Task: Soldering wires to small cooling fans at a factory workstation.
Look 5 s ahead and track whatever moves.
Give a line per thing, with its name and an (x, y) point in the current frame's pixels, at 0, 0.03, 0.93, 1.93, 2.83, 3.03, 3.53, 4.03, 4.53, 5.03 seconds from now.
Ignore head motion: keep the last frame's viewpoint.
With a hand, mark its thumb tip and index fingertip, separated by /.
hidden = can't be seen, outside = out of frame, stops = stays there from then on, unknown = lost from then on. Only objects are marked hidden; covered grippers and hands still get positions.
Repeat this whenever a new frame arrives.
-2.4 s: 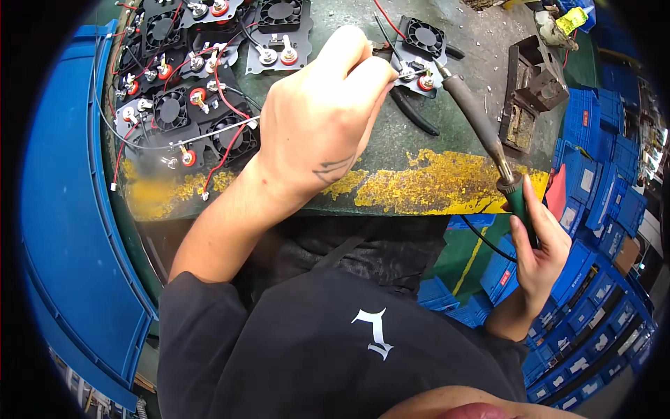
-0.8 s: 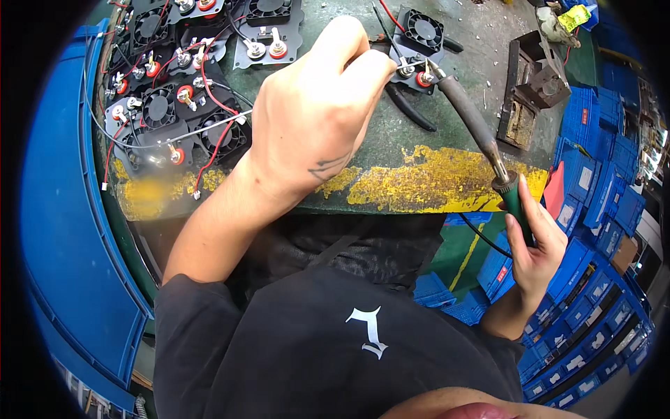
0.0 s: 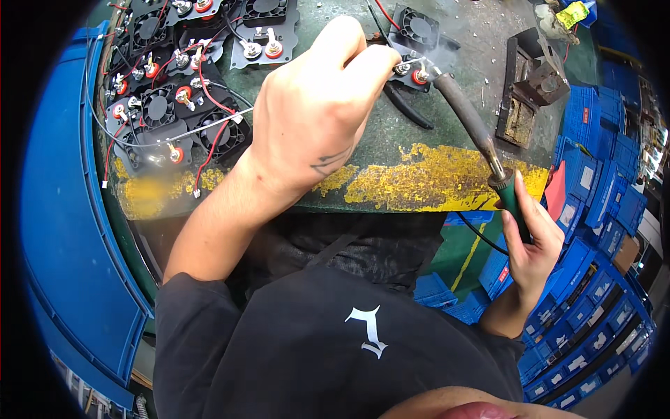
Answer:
left hand: (374, 73)/(383, 61) (375, 72)/(384, 60) (387, 74)/(398, 63) (382, 74)/(413, 54) (394, 62)/(417, 51) (385, 60)/(405, 43) (377, 80)/(371, 78) (364, 90)/(359, 96) (366, 95)/(364, 94) (367, 95)/(379, 79)
right hand: (506, 215)/(516, 176) (507, 214)/(517, 176) (492, 203)/(502, 174) (495, 202)/(505, 173) (497, 202)/(507, 173) (498, 202)/(508, 173) (508, 205)/(516, 174) stops

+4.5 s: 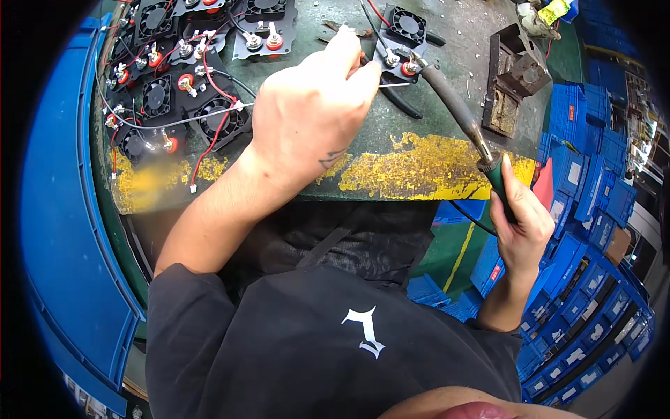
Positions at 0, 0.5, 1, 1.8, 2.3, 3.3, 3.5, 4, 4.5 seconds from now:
green-handled soldering iron: (474, 131) (476, 131) (475, 128) (475, 126) (476, 128) (492, 122) (481, 123) stops
left hand: (358, 86)/(357, 85) (359, 87)/(371, 71) (360, 86)/(358, 81) (358, 80)/(353, 84) unknown
right hand: (497, 193)/(504, 157) (501, 194)/(507, 155) (501, 193)/(507, 156) (502, 189)/(508, 152) (502, 191)/(509, 156) (513, 187)/(523, 151) (506, 187)/(512, 150) stops

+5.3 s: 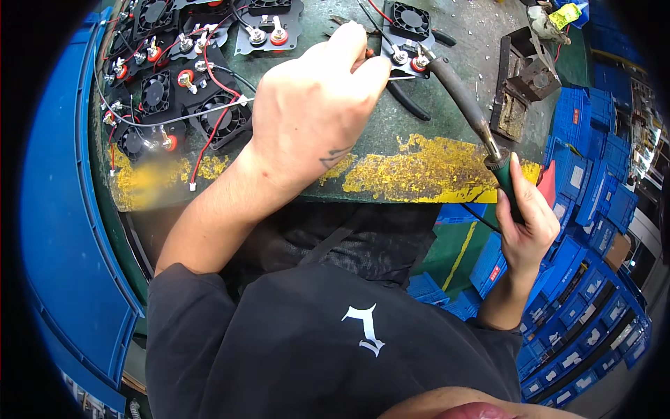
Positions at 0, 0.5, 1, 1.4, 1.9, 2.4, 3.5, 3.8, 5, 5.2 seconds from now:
green-handled soldering iron: (483, 127) (484, 128) (485, 128) (487, 126) (500, 123) (499, 115) (507, 100) (505, 100) (508, 105) (501, 100)
silver solder wire: hidden (210, 111) (209, 110) (210, 110) (206, 107) (198, 99) (201, 97) (202, 98) (212, 91) (201, 100)
right hand: (504, 190)/(513, 157) (506, 192)/(515, 158) (508, 192)/(516, 157) (505, 191)/(517, 158) (523, 189)/(533, 150) (531, 177)/(534, 133) (547, 163)/(543, 118) (546, 158)/(542, 114) (551, 169)/(547, 124) (552, 168)/(547, 123)

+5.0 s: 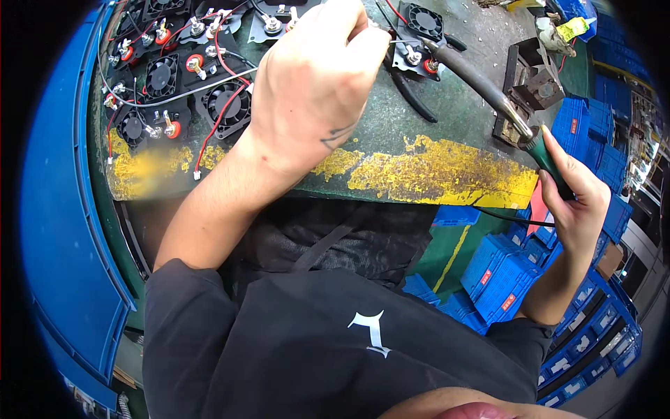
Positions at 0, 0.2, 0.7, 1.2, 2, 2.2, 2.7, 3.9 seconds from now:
green-handled soldering iron: (507, 108) (499, 102) (501, 102) (510, 107) (512, 107) (510, 105) (508, 106) (521, 112)
silver solder wire: (211, 85) (202, 93) (199, 95) (199, 94) (212, 90) (205, 95) (206, 94) (198, 90)
left hand: (382, 42)/(388, 36) (372, 40)/(379, 36) (373, 33)/(382, 26) (391, 39)/(400, 32) (372, 49)/(397, 34) (359, 52)/(387, 34) (390, 41)/(419, 39) (395, 24)/(402, 11)
right hand: (547, 171)/(544, 127) (548, 170)/(545, 126) (547, 169)/(543, 126) (551, 173)/(551, 130) (556, 170)/(551, 127) (555, 169)/(551, 126) (553, 170)/(549, 127) (554, 177)/(556, 135)

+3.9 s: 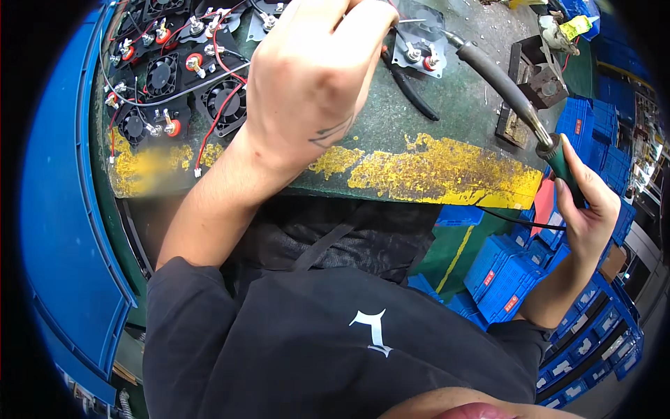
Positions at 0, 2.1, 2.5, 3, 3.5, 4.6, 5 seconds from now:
green-handled soldering iron: (529, 115) (507, 112) (507, 108) (508, 105) (506, 100) (503, 99) (503, 92)
black cooling fan on terminal plate: (421, 40) (401, 30) (442, 26) hidden hidden hidden hidden
left hand: (405, 21)/(412, 8) outside outside unknown
right hand: (561, 182)/(564, 139) (494, 169)/(508, 142) (492, 166)/(508, 139) (492, 165)/(507, 139) (492, 160)/(507, 135) (492, 157)/(506, 134) (490, 150)/(503, 127)

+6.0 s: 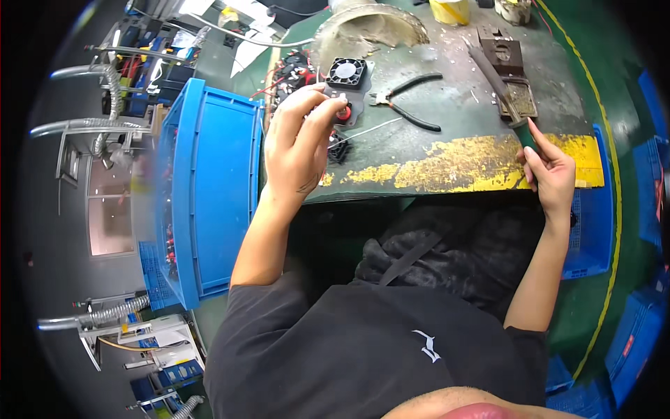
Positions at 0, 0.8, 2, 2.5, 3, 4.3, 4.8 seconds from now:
green-handled soldering iron: (506, 102) (512, 102) (519, 123) (498, 152) (558, 130) (552, 112) (551, 115)
silver solder wire: (340, 141) (340, 141) (305, 159) (305, 141) (317, 151) (331, 183) (331, 183)
black cooling fan on terminal plate: (344, 88) (421, 91) (424, 98) stops
left hand: (326, 118)/(339, 97) (412, 116)/(424, 99) (368, 138)/(371, 125) (378, 97)/(381, 83) (392, 120)/(386, 112) (402, 177)/(395, 165) (402, 176)/(395, 165)
right hand: (527, 150)/(527, 120) (531, 153)/(533, 124) (538, 191)/(548, 147) (525, 209)/(525, 167) (560, 197)/(573, 163) (563, 179)/(575, 142) (563, 183)/(575, 147)

